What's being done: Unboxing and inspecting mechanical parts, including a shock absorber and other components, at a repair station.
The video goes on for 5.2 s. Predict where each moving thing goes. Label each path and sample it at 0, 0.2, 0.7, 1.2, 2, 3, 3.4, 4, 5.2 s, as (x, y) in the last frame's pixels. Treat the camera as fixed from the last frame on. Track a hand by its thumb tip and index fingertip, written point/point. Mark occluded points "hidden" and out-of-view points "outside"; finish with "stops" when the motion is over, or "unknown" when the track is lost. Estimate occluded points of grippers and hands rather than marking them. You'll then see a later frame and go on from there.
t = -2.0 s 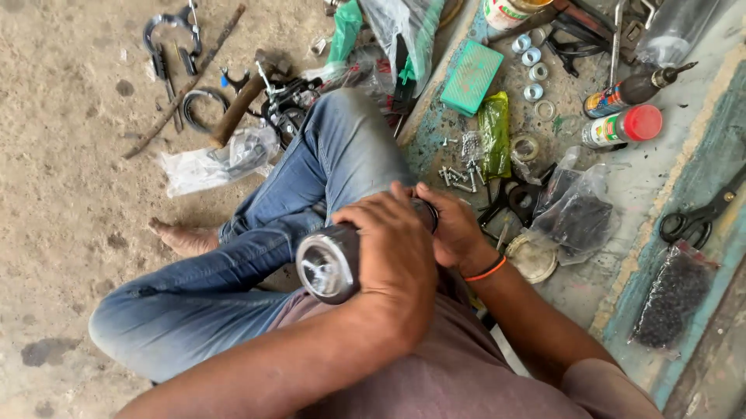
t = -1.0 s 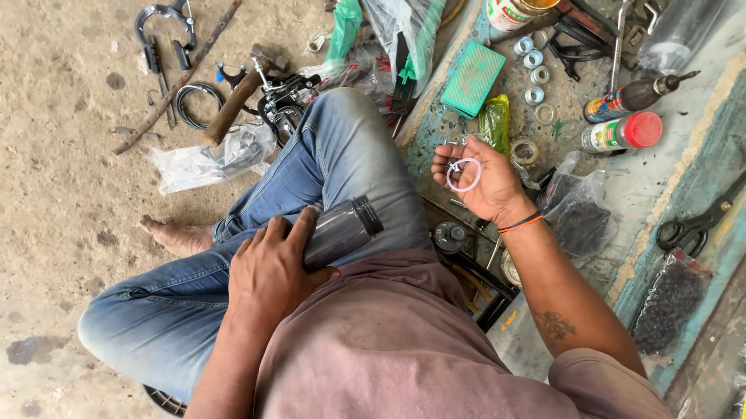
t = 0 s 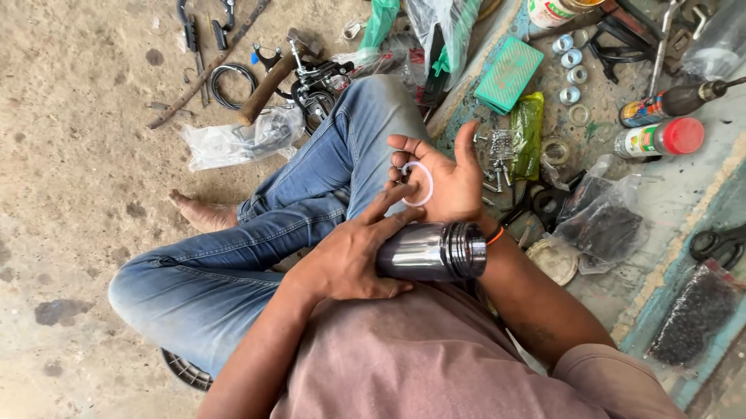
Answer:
dark translucent water bottle: (417, 253) (417, 248) (373, 236) (380, 298) (385, 322) (385, 322) (385, 322) (385, 322) (354, 256)
grey and black bottle lid: (478, 229) (478, 229) (478, 229) (471, 234) (408, 197) (408, 201) (411, 205) (394, 214) (426, 227)
translucent sealing ring: (416, 184) (409, 184) (388, 189) (399, 192) (414, 195) (413, 200) (417, 204) (401, 213) hidden
small silver screws: (403, 172) (397, 175) (437, 161) (479, 145) stops
left hand: (404, 295)/(424, 213) (401, 291)/(413, 204) (334, 296)/(390, 212) (397, 229)/(402, 230) (423, 249)/(424, 219) (425, 249)/(421, 222) (399, 212)/(374, 193) (386, 217)/(379, 195) (376, 303)/(324, 240)
right hand: (480, 124)/(393, 142) (456, 124)/(388, 147) (491, 143)/(485, 140) (480, 249)/(464, 213) (449, 194)/(411, 159) (448, 189)/(405, 161) (444, 193)/(397, 160) (425, 223)/(399, 165) (440, 267)/(425, 201)

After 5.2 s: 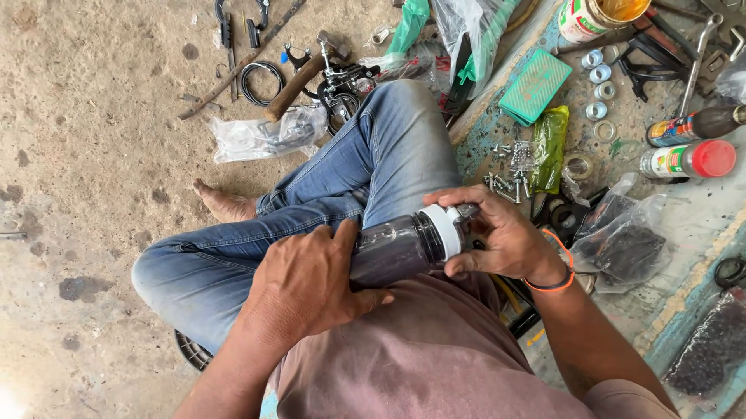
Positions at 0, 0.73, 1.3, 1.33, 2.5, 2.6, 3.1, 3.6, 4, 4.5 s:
dark translucent water bottle: (373, 255) (345, 243) (340, 255) (340, 255) (324, 263) (318, 271) (293, 402) stops
grey and black bottle lid: (450, 230) (448, 225) (441, 245) (440, 244) (427, 228) (422, 233) (398, 248) (370, 246) (371, 246) (362, 243)
translucent sealing ring: hidden hidden hidden hidden hidden hidden (398, 249) (370, 247) (371, 247) (362, 246)
left hand: (390, 304)/(342, 238) (365, 279)/(342, 236) (369, 287)/(348, 228) (368, 285)/(348, 228) (353, 313)/(317, 254) (330, 314)/(310, 259) (359, 257)/(353, 258) (349, 246)/(347, 217) (360, 236)/(346, 224) (349, 238)/(338, 210)
right hand: (455, 273)/(445, 206) (437, 261)/(433, 202) (424, 280)/(420, 210) (422, 281)/(416, 211) (425, 271)/(430, 198) (445, 259)/(423, 199) (421, 242)/(386, 215) (385, 237)/(360, 210) (377, 226)/(359, 209) (380, 249)/(370, 208)

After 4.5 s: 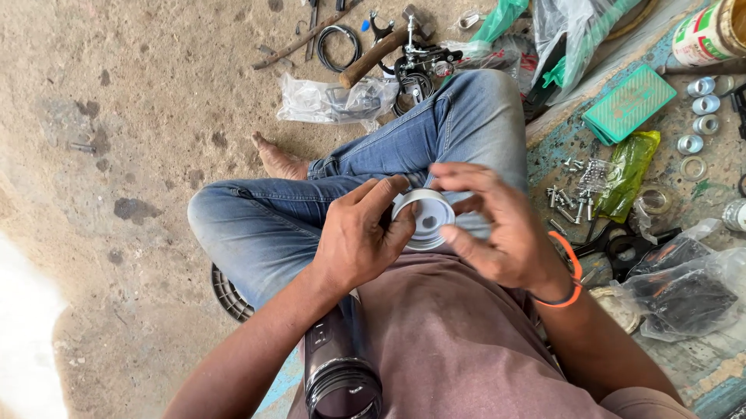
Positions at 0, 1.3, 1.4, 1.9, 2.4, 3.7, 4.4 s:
grey and black bottle lid: (423, 219) (424, 218) (423, 215) (422, 219) (423, 217) (430, 194) (422, 197)
translucent sealing ring: (423, 221) (424, 220) (423, 216) (422, 220) (423, 218) (460, 171) (417, 199)
left hand: (411, 211)/(406, 180) (392, 199)/(410, 183) (395, 202)/(409, 180) (405, 220)/(414, 178) (403, 211)/(410, 178) (389, 184)/(402, 187) (387, 187)/(400, 192)
right hand: (446, 227)/(444, 183) (425, 261)/(427, 218) (416, 278)/(418, 229) (419, 259)/(421, 237) (415, 265)/(418, 231) (482, 195)/(480, 185) (430, 221)/(423, 211)

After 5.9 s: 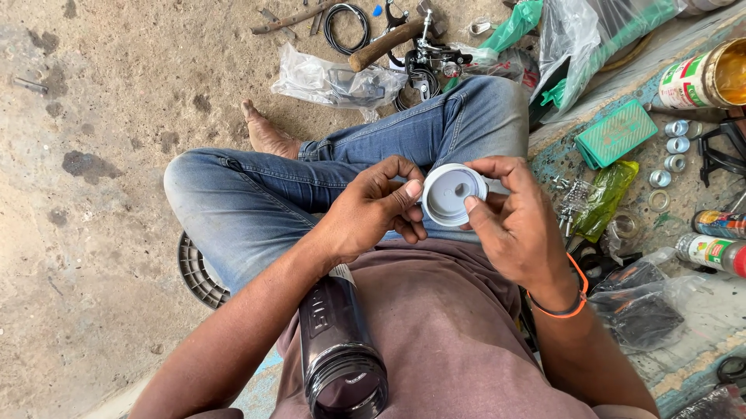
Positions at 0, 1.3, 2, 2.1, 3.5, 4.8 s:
dark translucent water bottle: (339, 342) (339, 342) (339, 342) (351, 325) (314, 311) (356, 189)
grey and black bottle lid: (453, 194) (437, 197) (469, 193) (472, 200) (425, 262) (477, 227)
translucent sealing ring: (453, 196) (437, 198) hidden hidden hidden hidden
left hand: (419, 181)/(424, 189) (420, 200)/(403, 200) (201, 333)/(356, 300) (283, 384)/(379, 307) (399, 319)/(354, 247) (429, 239)/(468, 205)
right hand: (468, 200)/(475, 167) (456, 203)/(451, 160) (501, 207)/(458, 170) (509, 212)/(462, 176) (412, 307)/(394, 242) (442, 252)/(461, 203)

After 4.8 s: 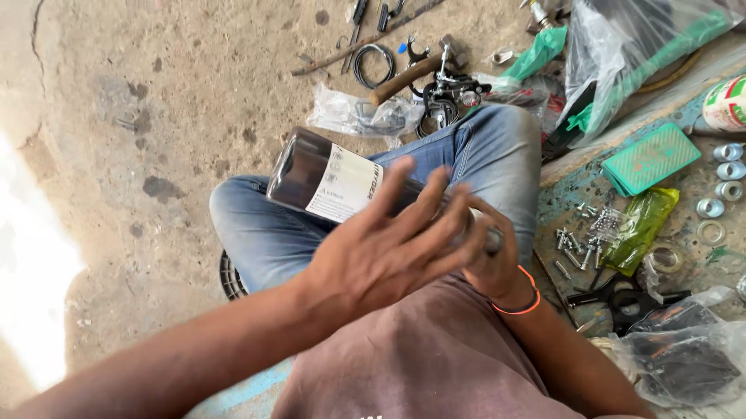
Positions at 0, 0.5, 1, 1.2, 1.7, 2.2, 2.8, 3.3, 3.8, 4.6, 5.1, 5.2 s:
dark translucent water bottle: (367, 194) (415, 201) (392, 196) (414, 198) (651, 255) (623, 270) (626, 276) stops
grey and black bottle lid: (487, 234) (524, 220) (510, 256) (523, 241) (608, 321) (575, 313) hidden hidden hidden (581, 316) stops
clear plastic parts bag: (364, 114) (364, 114) (364, 114) (364, 114) (364, 114) (364, 114) (340, 117) (338, 159) (351, 168) (344, 168) (381, 190) (381, 193)
left hand: (433, 243)/(468, 209) (360, 247)/(370, 135) (331, 143)/(336, 132) (361, 152)/(358, 138) (474, 212)/(469, 155) (373, 220)/(365, 195) (331, 206)/(334, 197) (300, 148)/(295, 132) (311, 150)/(301, 140) (286, 153)/(286, 142) (383, 213)/(378, 176) (380, 213)/(381, 180)
right hand: (452, 257)/(471, 210) (520, 250)/(504, 174) (481, 271)/(498, 192) (497, 262)/(505, 189) (598, 274)/(664, 274) (605, 242)/(693, 231) (376, 124)/(379, 119) (370, 210)/(359, 178) (376, 207)/(394, 161) (382, 202)/(400, 153) (411, 200)/(410, 179) (417, 198)/(421, 187)

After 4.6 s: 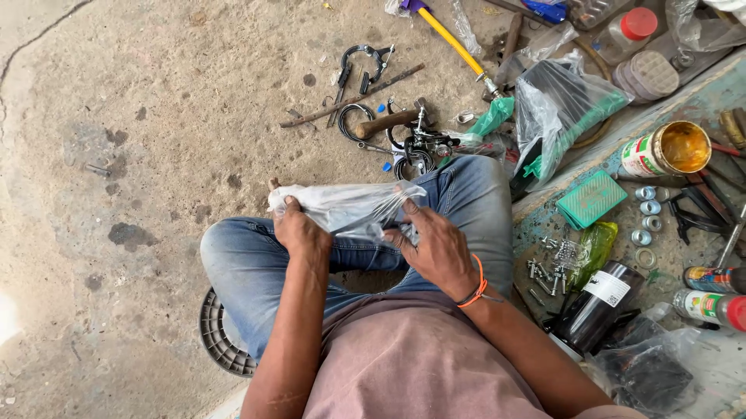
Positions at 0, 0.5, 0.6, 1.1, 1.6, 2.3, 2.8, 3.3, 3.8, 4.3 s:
clear plastic parts bag: (347, 209) (386, 227) (386, 229) (389, 241) (408, 239) (410, 248) (426, 239) (442, 242) (430, 255) (426, 257)
black clamp bracket: hidden (404, 228) (408, 231) hidden hidden (425, 264) (434, 239) (444, 245) (432, 259) (425, 264)
left hand: (289, 197)/(288, 187) (385, 249)/(376, 217) (383, 249)/(380, 221) (366, 251)/(369, 239) (388, 268)/(402, 222) (369, 232)/(381, 220) (406, 259)/(427, 231) (413, 269)/(424, 262) (389, 270)/(400, 266) (397, 256)/(389, 260)
right hand: (388, 236)/(404, 193) (412, 235)/(412, 217) (418, 234)/(420, 224) (410, 256)/(415, 238) (401, 279)/(404, 258) (425, 279)/(433, 265) (440, 271)/(447, 257) (452, 276)/(458, 265) (444, 292)/(452, 282) (433, 294)/(439, 284)

